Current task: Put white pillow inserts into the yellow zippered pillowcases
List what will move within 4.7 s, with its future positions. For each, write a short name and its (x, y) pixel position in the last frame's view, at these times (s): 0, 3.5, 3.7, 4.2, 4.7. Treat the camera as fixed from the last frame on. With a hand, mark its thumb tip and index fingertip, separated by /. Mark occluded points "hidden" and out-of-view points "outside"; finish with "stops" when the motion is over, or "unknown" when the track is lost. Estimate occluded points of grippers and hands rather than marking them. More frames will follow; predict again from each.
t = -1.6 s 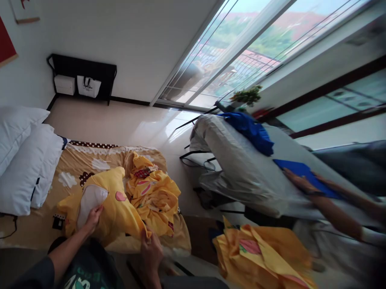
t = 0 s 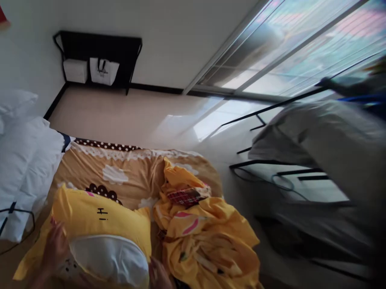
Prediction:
yellow bunny-print pillowcase: (100, 234) (98, 222) (97, 226) (96, 228) (95, 230)
white pillow insert: (106, 257) (105, 227) (104, 238) (103, 240) (101, 241)
left hand: (66, 235)/(67, 224) (42, 229)/(43, 235) (54, 244)/(53, 241) (126, 267)/(126, 265) (112, 252)/(113, 254)
right hand: (146, 257)/(145, 257) (148, 241)/(150, 249) (136, 248)/(133, 244) (121, 235)/(121, 237) unknown

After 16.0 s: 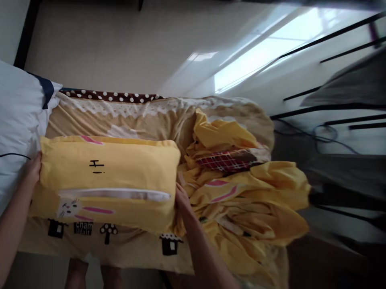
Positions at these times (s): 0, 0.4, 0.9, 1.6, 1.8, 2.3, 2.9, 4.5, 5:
yellow bunny-print pillowcase: (109, 182) (107, 177) (107, 172) (108, 173) (107, 172) (120, 169) (115, 173) (105, 182) (103, 184)
white pillow insert: (113, 194) (111, 182) (114, 177) (111, 179) (113, 173) (116, 172) (116, 175) (110, 179) (112, 188)

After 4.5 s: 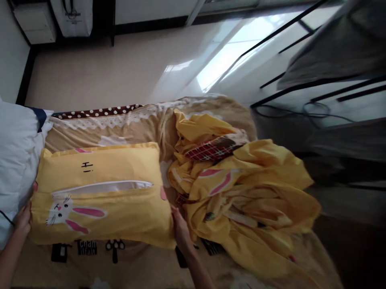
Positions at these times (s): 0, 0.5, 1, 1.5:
white pillow insert: (104, 188) (105, 194) (98, 196) (98, 194)
right hand: (170, 210)/(162, 208) (163, 244)/(163, 245) (159, 196)/(151, 200) (157, 195)/(159, 183)

